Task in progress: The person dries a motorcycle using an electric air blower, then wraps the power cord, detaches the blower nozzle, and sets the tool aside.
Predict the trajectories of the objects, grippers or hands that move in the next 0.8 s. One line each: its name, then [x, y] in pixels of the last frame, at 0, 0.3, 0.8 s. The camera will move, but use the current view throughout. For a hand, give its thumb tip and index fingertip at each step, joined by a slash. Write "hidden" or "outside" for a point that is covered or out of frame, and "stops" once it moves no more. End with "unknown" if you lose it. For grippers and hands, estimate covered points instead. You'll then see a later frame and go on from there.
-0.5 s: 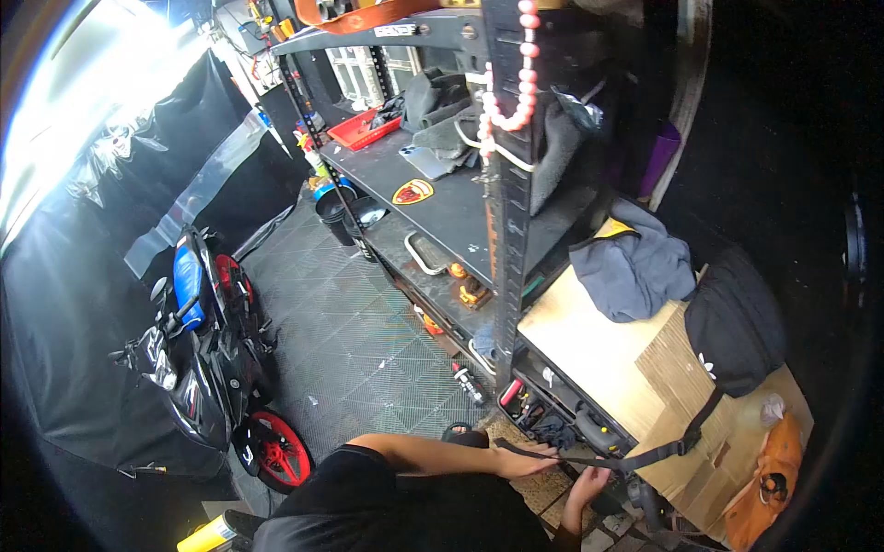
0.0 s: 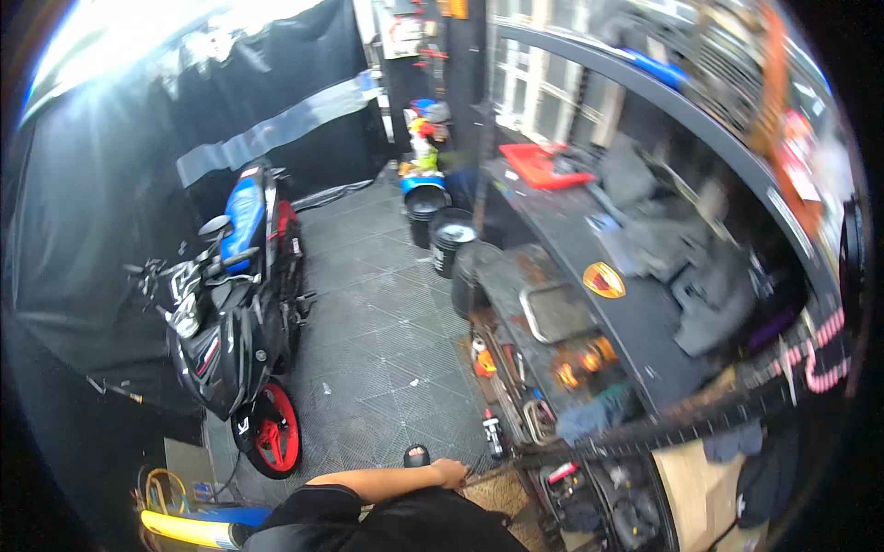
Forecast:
left hand: [464, 482]/[465, 470] [409, 427]/[405, 427] [331, 339]/[330, 346]
right hand: [521, 531]/[517, 533] [497, 464]/[495, 465] [455, 335]/[455, 338]

